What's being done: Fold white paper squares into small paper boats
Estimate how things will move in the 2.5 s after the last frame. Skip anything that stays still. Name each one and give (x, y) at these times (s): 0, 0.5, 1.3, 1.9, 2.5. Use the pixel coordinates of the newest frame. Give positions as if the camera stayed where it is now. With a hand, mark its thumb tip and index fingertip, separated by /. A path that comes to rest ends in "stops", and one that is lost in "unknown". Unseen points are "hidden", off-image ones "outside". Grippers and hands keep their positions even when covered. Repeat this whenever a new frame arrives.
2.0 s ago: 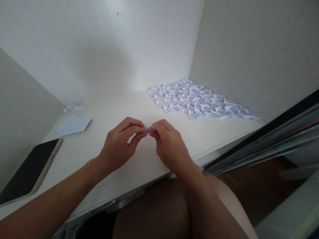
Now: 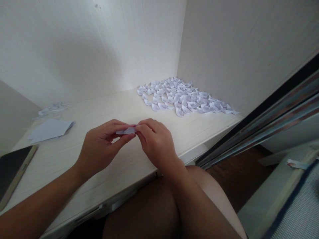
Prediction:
small white paper boat: (127, 131) (128, 134) (136, 112) (147, 91) (148, 90)
left hand: (134, 133)/(136, 129) (135, 137)/(136, 135) (139, 112)/(138, 112) (148, 93)/(145, 94) (150, 88)/(145, 94)
right hand: (137, 130)/(135, 132) (139, 133)/(135, 137) (186, 99)/(185, 104) (224, 101)/(221, 106) (226, 102)/(223, 107)

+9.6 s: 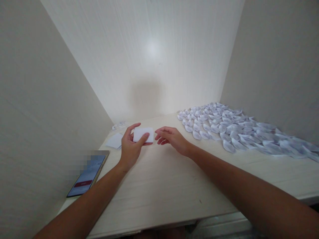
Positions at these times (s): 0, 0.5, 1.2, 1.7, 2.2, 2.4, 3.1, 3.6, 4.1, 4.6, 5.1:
white paper square: (144, 135) (145, 138) (146, 138) (146, 138) (146, 138) (146, 138) (146, 138) (146, 139) (148, 137) (148, 137) (150, 136)
left hand: (149, 133)/(140, 124) (151, 136)/(144, 129) (152, 135)/(144, 131) (151, 135)/(144, 131) (152, 135)/(146, 131) (152, 135)/(146, 131) (152, 135)/(146, 131) (152, 135)/(147, 131) (150, 133)/(144, 126) (150, 132)/(144, 129) (149, 132)/(147, 133)
right hand: (156, 132)/(156, 133) (157, 131)/(156, 133) (153, 139)/(153, 133) (153, 138)/(153, 132) (153, 137)/(153, 132) (153, 137)/(153, 132) (153, 136)/(153, 132) (153, 137)/(153, 132) (154, 133)/(155, 135) (155, 132)/(156, 135) (157, 132)/(158, 135)

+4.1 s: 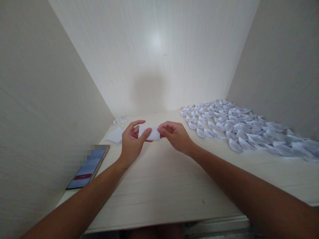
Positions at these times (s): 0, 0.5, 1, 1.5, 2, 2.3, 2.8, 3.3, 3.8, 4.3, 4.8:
white paper square: (150, 133) (150, 133) (152, 132) (152, 131) (154, 130) (155, 128) (155, 128) (157, 129) (151, 131) stops
left hand: (152, 129)/(146, 121) (152, 128)/(146, 124) (151, 127)/(149, 128) (159, 136)/(155, 130) (159, 135)/(154, 130) (157, 132)/(155, 137) (152, 131)/(149, 141) (150, 131)/(151, 143) (162, 138)/(161, 147) (161, 139)/(162, 153) (158, 137)/(155, 153)
right hand: (157, 129)/(157, 131) (158, 128)/(158, 130) (160, 127)/(160, 131) (160, 127)/(161, 131) (162, 126)/(163, 129) (164, 124)/(165, 128) (163, 125)/(164, 128) (163, 126)/(165, 129) (160, 128)/(163, 131) stops

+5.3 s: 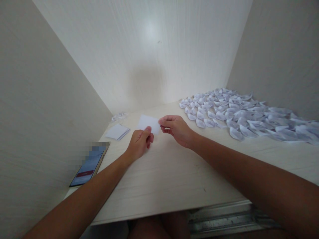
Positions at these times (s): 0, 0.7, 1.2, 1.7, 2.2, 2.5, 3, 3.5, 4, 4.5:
white paper square: (149, 125) (151, 124) (154, 130) (155, 127) (156, 124) (153, 123) stops
left hand: (152, 125)/(150, 145) (142, 122)/(144, 138) (154, 127)/(149, 125) (153, 126)/(148, 122) (150, 125)/(148, 122) (152, 130)/(152, 125) (152, 129)/(153, 126) (150, 123)/(149, 124) (151, 124)/(150, 125) (152, 124)/(149, 118)
right hand: (157, 121)/(161, 125) (160, 120)/(162, 122) (156, 127)/(160, 129) (159, 124)/(162, 129) (159, 126)/(164, 120) (162, 125)/(157, 123) (155, 125)/(156, 127) (152, 127)/(156, 128) stops

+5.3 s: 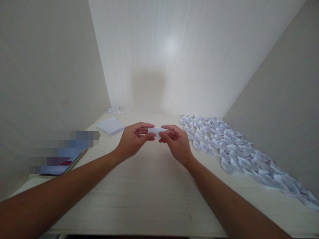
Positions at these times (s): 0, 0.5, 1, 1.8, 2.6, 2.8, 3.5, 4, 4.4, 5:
white paper square: (157, 132) (157, 133) (157, 133) (158, 136) (157, 137) (156, 138) (157, 136) (154, 137) stops
left hand: (158, 135)/(154, 128) (158, 136)/(154, 129) (157, 132)/(154, 128) (158, 135)/(155, 130) (159, 138)/(156, 132) (160, 142)/(157, 135) (159, 141)/(157, 130) (162, 144)/(157, 127) (163, 145)/(157, 126) (163, 143)/(154, 124)
right hand: (158, 133)/(161, 128) (159, 132)/(161, 129) (160, 131)/(161, 134) (159, 132)/(160, 136) (160, 134)/(161, 139) (159, 135)/(160, 140) (160, 133)/(161, 138) (157, 135)/(160, 141) stops

